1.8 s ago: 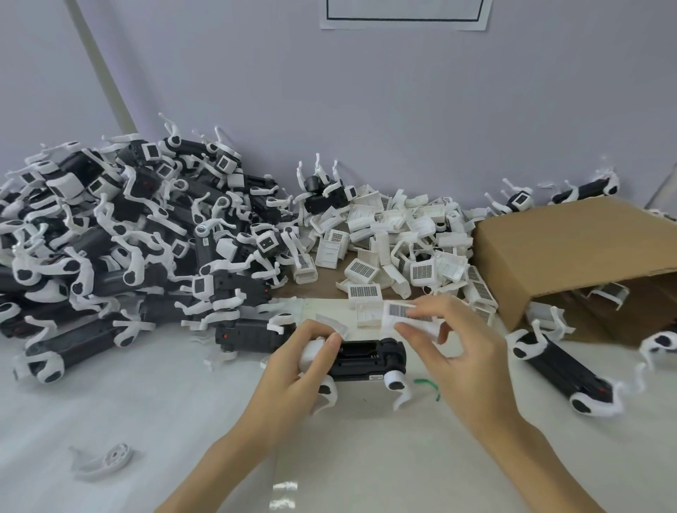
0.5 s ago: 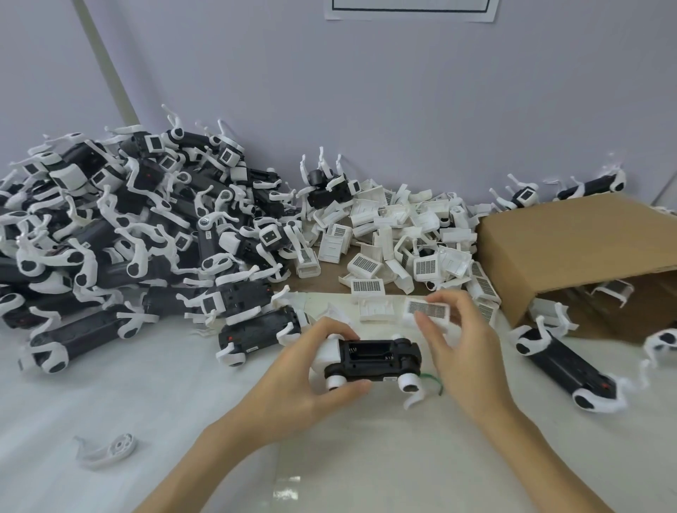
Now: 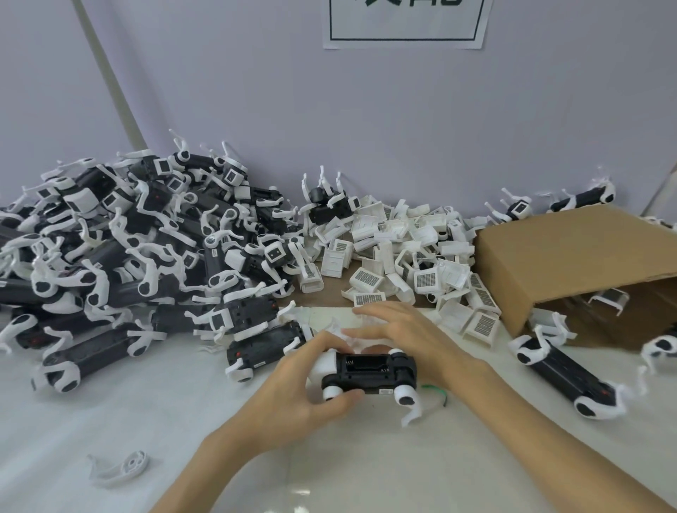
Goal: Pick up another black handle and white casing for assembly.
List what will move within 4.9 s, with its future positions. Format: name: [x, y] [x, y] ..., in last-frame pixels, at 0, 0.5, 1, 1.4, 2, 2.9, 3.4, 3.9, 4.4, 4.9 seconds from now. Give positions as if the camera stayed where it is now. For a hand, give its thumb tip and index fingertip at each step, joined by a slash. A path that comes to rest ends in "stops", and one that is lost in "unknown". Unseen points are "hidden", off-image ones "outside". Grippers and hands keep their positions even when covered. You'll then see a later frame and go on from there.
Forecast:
black handle body with white legs: [366, 373] [373, 371] [376, 369] [371, 366] [376, 362] [370, 368] [366, 366] [379, 376] [362, 359] [375, 353]
white casing with grille: [347, 331] [393, 310] [382, 341] [375, 355] [383, 364] [380, 372] [376, 369] [388, 374] [373, 354] [381, 345]
left hand: [356, 394]/[350, 361] [364, 394]/[354, 357] [375, 391]/[355, 335] [377, 379]/[360, 352] [384, 391]/[361, 322] [367, 368]/[367, 339] [367, 370]/[363, 333] [381, 397]/[364, 333] [374, 368]/[337, 354] [348, 335]/[353, 335]
right hand: [362, 344]/[343, 328] [414, 306]/[405, 307] [405, 323]/[394, 329] [398, 352]/[402, 356] [381, 378]/[379, 345] [374, 373]/[371, 351] [367, 390]/[366, 331] [406, 342]/[406, 300] [373, 378]/[369, 326] [382, 372]/[379, 348]

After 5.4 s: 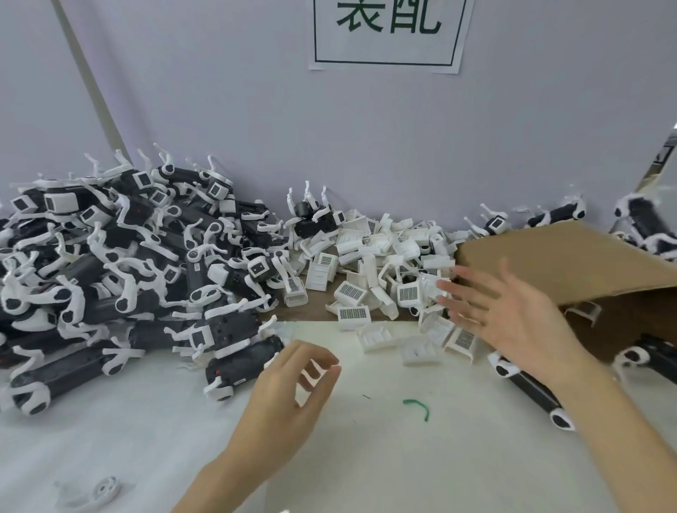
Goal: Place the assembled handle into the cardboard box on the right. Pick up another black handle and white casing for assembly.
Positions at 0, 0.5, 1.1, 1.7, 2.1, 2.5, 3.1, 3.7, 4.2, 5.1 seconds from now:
black handle body with white legs: [243, 364] [257, 351] [356, 387] [351, 356] [348, 359] [352, 354] [350, 362] [355, 359] [367, 355] [354, 368]
left hand: [337, 369]/[338, 369] [277, 373]/[272, 366] [354, 375]/[347, 378] [324, 344]/[327, 335] [326, 357]/[327, 327] [297, 336]/[325, 322] [320, 352]/[333, 342] [354, 385]/[353, 336] [346, 376]/[352, 344] [339, 344]/[337, 330]
right hand: [498, 258]/[450, 275] [391, 357]/[373, 372] [338, 412]/[346, 354] [378, 353]/[359, 345] [369, 358]/[362, 344] [389, 376]/[376, 334] [383, 353]/[367, 343] [375, 363]/[388, 335] [353, 382]/[352, 351] [366, 382]/[357, 344]

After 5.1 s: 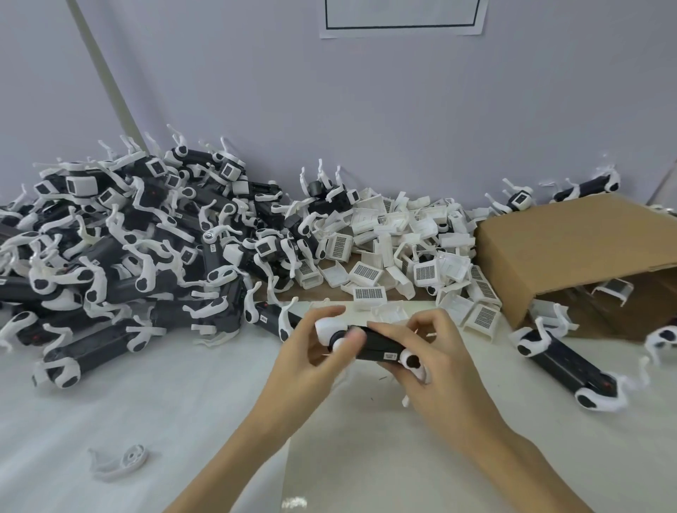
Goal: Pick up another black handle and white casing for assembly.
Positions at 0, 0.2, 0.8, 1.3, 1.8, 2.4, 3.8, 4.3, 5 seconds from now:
black handle body with white legs: [370, 345] [374, 341] [377, 353] [364, 347] [358, 345] [358, 345] [371, 362] [374, 363] [361, 350]
white casing with grille: [369, 295] [369, 295] [369, 295] [369, 295] [364, 293] [414, 307] [386, 353] [390, 353] [369, 356]
left hand: [355, 321]/[353, 308] [369, 349]/[343, 293] [374, 381]/[360, 303] [358, 342]/[339, 336] [356, 346]/[335, 338] [354, 348]/[334, 335] [369, 365]/[354, 328] [366, 363]/[356, 329] [350, 359]/[342, 333]
right hand: [383, 360]/[373, 322] [378, 370]/[385, 303] [380, 379]/[383, 311] [388, 333]/[375, 329] [353, 308]/[347, 281] [428, 285]/[423, 273] [381, 323]/[393, 337] [381, 325]/[393, 362] [363, 364]/[361, 331]

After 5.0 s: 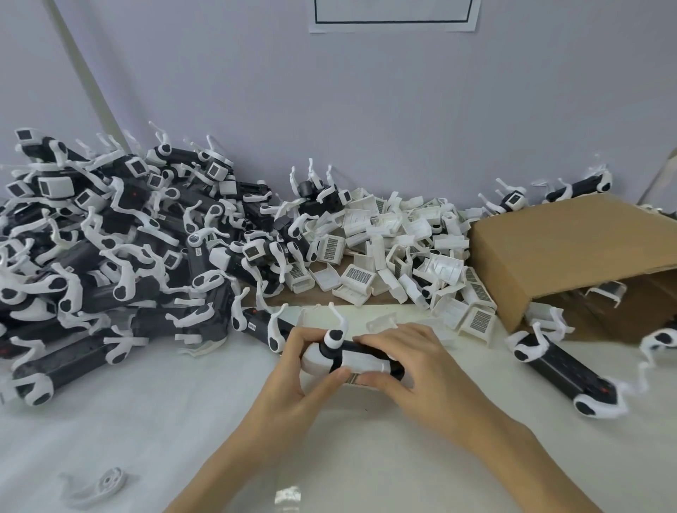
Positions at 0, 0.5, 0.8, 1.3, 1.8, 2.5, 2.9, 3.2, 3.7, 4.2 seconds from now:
black handle body with white legs: [354, 360] [352, 367] [347, 366] [352, 348] [346, 360] [350, 365] [347, 363] [335, 351] [351, 344] [353, 349]
white casing with grille: [363, 367] [361, 372] [359, 368] [366, 348] [362, 360] [359, 371] [353, 368] [346, 352] [354, 335] [360, 342]
left hand: [343, 370]/[335, 341] [339, 367]/[332, 347] [332, 359]/[328, 341] [322, 341]/[328, 312] [343, 348]/[327, 322] [343, 369]/[335, 334] [340, 362]/[330, 323] [331, 339]/[321, 316] [341, 358]/[335, 329] [357, 364]/[340, 328]
right hand: [356, 375]/[354, 339] [357, 372]/[350, 341] [351, 376]/[343, 341] [359, 363]/[358, 329] [347, 384]/[353, 338] [357, 376]/[366, 362] [347, 389]/[353, 363] [343, 392]/[350, 326] [375, 333]/[369, 301] [354, 363]/[346, 324]

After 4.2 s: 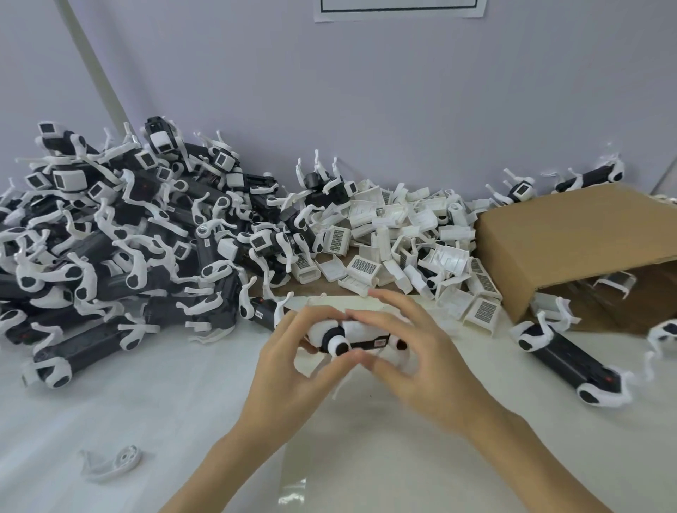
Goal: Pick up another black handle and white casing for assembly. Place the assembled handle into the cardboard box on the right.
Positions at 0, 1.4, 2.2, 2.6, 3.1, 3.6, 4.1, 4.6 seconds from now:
black handle body with white legs: [358, 336] [354, 337] [674, 129] hidden hidden hidden hidden hidden
black handle body with white legs: [263, 312] [263, 312] [281, 315] [286, 319] [365, 346] [364, 318] stops
left hand: [361, 351]/[345, 316] [342, 348]/[329, 310] [315, 349]/[308, 317] [308, 336]/[310, 334] [370, 358]/[371, 321] [366, 363]/[336, 306] [342, 331]/[355, 326] [359, 363]/[342, 309]
right hand: [358, 350]/[351, 312] [357, 366]/[369, 321] [573, 191]/[521, 200] [431, 309]/[412, 313] [359, 359]/[371, 308] [400, 313]/[374, 327] [399, 322]/[379, 325] [403, 316]/[394, 290]

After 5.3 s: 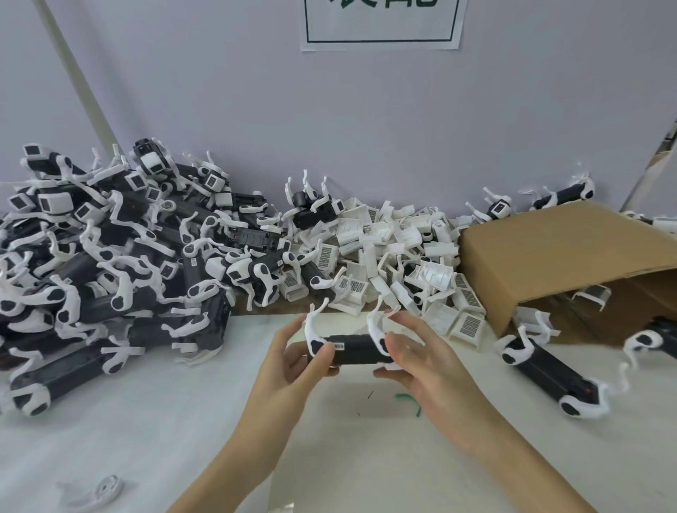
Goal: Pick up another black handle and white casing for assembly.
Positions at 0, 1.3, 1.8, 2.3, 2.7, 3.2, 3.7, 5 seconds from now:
black handle body with white legs: [351, 349] [353, 367] [344, 347] [338, 355] [351, 375] [361, 383] [336, 351] [358, 368]
white casing with grille: [374, 336] [374, 336] [374, 336] [374, 336] [374, 336] [374, 336] [395, 338] [422, 307]
left hand: [336, 346]/[317, 316] [352, 362]/[351, 345] [321, 342]/[326, 341] [304, 331]/[318, 333] [323, 352]/[317, 350] [357, 410]/[353, 345] [342, 374]/[303, 342] [354, 399]/[327, 354]
right hand: [387, 336]/[383, 313] [355, 386]/[338, 355] [375, 355]/[366, 339] [361, 381]/[363, 305] [369, 352]/[381, 318] [378, 335]/[359, 376] [405, 349]/[384, 326] [427, 304]/[416, 286]

